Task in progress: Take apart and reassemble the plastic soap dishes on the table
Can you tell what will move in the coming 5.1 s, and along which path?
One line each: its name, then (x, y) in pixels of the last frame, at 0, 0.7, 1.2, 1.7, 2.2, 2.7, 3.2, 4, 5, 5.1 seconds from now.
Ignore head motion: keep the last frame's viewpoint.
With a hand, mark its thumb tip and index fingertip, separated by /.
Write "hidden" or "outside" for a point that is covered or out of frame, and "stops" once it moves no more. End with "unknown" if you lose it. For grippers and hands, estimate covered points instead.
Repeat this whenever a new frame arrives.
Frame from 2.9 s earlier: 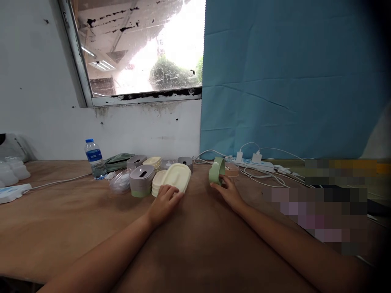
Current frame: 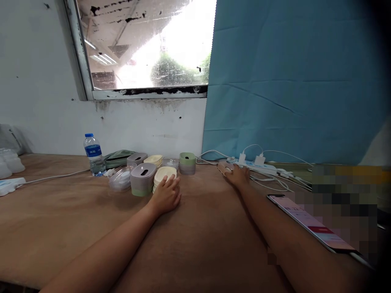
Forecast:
pink slotted soap dish insert: (227, 168) (219, 170) (205, 210) (213, 226) (215, 225) (213, 226) (210, 223) (210, 217) (210, 214) (208, 214)
cream soap dish base: hidden hidden (205, 216) (212, 231) (215, 231) (213, 232) (210, 229) (210, 225) (210, 221) (209, 221)
clear soap dish lid with sticker: (227, 165) (220, 167) (205, 203) (212, 218) (214, 216) (212, 210) (207, 198) (213, 190) (212, 175) (196, 161)
left hand: (181, 195)/(180, 188) (184, 201)/(184, 194) (188, 216)/(192, 198) (197, 236)/(203, 209) (199, 231)/(202, 208) (197, 207)/(196, 204) (190, 196)/(193, 197) (199, 238)/(203, 214) (195, 235)/(201, 222) (195, 234)/(202, 222)
right hand: (226, 171)/(232, 164) (223, 176)/(226, 168) (226, 222)/(216, 202) (240, 242)/(222, 208) (235, 250)/(216, 201) (235, 249)/(216, 199) (234, 244)/(221, 209) (230, 230)/(222, 189) (224, 190)/(222, 185) (204, 170)/(204, 167)

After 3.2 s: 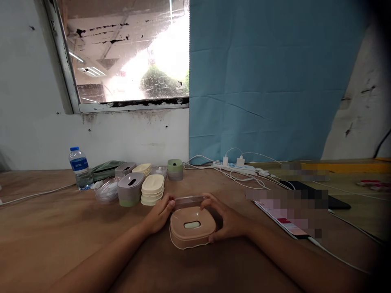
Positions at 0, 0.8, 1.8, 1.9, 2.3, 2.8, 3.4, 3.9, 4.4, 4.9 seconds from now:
pink slotted soap dish insert: (192, 226) (191, 220) (191, 217) (190, 218) (188, 217) (185, 220) (184, 220) (185, 220) (185, 218) (190, 206)
cream soap dish base: (192, 232) (192, 228) (192, 223) (191, 224) (190, 224) (188, 226) (186, 226) (187, 225) (188, 223) (192, 210)
clear soap dish lid with sticker: (190, 202) (196, 194) (195, 180) (181, 168) (159, 163) (158, 167) stops
left hand: (174, 202)/(177, 202) (181, 241)/(185, 218) (178, 239)/(185, 226) (179, 239)/(185, 226) (178, 238)/(184, 224) (179, 238)/(183, 223) (179, 238)/(184, 223) (179, 238)/(185, 222) (178, 234)/(183, 222) (186, 212)/(185, 209)
right hand: (213, 243)/(202, 211) (210, 230)/(204, 192) (205, 194)/(204, 189) (187, 176)/(188, 173) (158, 166)/(159, 163) (159, 169)/(159, 166) (157, 170)/(158, 168) (156, 174)/(156, 171) (183, 204)/(179, 203) (203, 212)/(196, 192)

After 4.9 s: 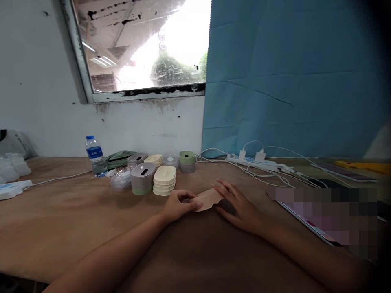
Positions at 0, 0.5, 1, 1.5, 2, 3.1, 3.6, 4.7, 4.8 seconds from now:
pink slotted soap dish insert: (207, 199) (212, 195) (219, 200) (200, 192) (210, 200) (202, 204) (196, 184) (187, 180) (187, 180)
cream soap dish base: (208, 204) (212, 200) (218, 210) (226, 202) (231, 194) (169, 171) stops
left hand: (202, 206)/(200, 202) (205, 195)/(202, 198) (213, 208)/(206, 209) (196, 190)/(189, 196) (208, 216)/(210, 205) (174, 183)/(175, 178) (171, 181)/(171, 178) (157, 175)/(156, 181) (145, 170)/(144, 177)
right hand: (220, 207)/(212, 186) (236, 196)/(223, 187) (234, 197)/(231, 199) (240, 190)/(241, 195) (245, 188)/(244, 188) (197, 200)/(196, 189) (197, 199)/(193, 192) (244, 184)/(249, 189) (247, 184)/(253, 189)

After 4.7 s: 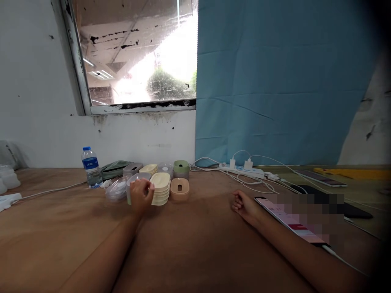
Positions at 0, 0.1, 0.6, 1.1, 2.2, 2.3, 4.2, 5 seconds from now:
pink slotted soap dish insert: (180, 189) (180, 189) (180, 189) (180, 189) (180, 189) (180, 189) (180, 187) (197, 202)
left hand: (152, 185)/(151, 190) (139, 180)/(138, 187) (112, 186)/(111, 195) (108, 183)/(110, 195) (150, 187)/(149, 183) (157, 190)/(158, 183) (182, 197)/(188, 191) (182, 214)/(187, 210)
right hand: (232, 191)/(236, 195) (235, 191)/(240, 196) (241, 186)/(236, 186) stops

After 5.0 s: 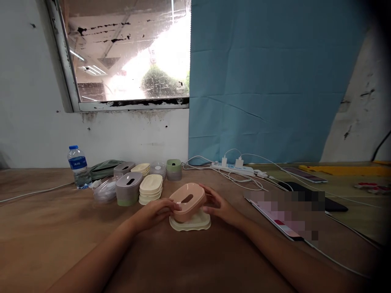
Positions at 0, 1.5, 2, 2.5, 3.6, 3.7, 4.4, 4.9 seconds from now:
pink slotted soap dish insert: (188, 201) (190, 215) stops
clear soap dish lid with sticker: (158, 167) (158, 167) (158, 167) (160, 167) (154, 150) (157, 145) (187, 184) (190, 194)
left hand: (172, 213)/(177, 209) (175, 232)/(179, 220) (176, 219)/(178, 215) (158, 169)/(160, 166) (153, 154)/(154, 151) (146, 153)/(146, 148) (166, 192)/(167, 187) (183, 228)/(183, 205)
right hand: (204, 207)/(200, 186) (212, 232)/(206, 218) (210, 230)/(206, 219) (210, 232)/(205, 218) (209, 232)/(204, 218) (208, 231)/(204, 217) (196, 218)/(194, 192) (203, 201)/(199, 190)

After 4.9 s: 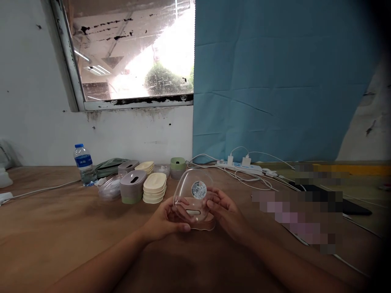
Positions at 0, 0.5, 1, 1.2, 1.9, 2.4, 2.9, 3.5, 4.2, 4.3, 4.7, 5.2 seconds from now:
pink slotted soap dish insert: (194, 215) (194, 215) (194, 215) (194, 215) (194, 215) (194, 215) (196, 214) (209, 190) (214, 173) (215, 173) (218, 174) (218, 174)
cream soap dish base: (194, 221) (194, 221) (194, 221) (194, 221) (194, 221) (194, 221) (196, 220) (208, 195) hidden hidden hidden hidden
clear soap dish lid with sticker: (194, 194) (191, 209) (195, 204) (194, 201) (193, 206) (194, 207) (196, 207) (210, 185) (215, 170) (215, 170) (219, 170) (219, 170)
left hand: (188, 229)/(188, 204) (179, 206)/(180, 192) (178, 209)/(177, 189) (175, 198)/(172, 189) (175, 203)/(170, 196) (176, 203)/(173, 198) (176, 201)/(172, 198) (167, 199)/(164, 194) (162, 196)/(163, 193) (158, 193)/(159, 191) (156, 194)/(160, 186) (156, 193)/(161, 186)
right hand: (209, 201)/(205, 189) (206, 200)/(200, 195) (203, 225)/(206, 182) (202, 217)/(204, 186) (201, 218)/(203, 199) (214, 239)/(203, 190) (214, 234)/(198, 201) (213, 200)/(213, 183) (219, 179)/(217, 169) (220, 178)/(217, 168) (199, 181)/(193, 172) (175, 169)/(178, 163)

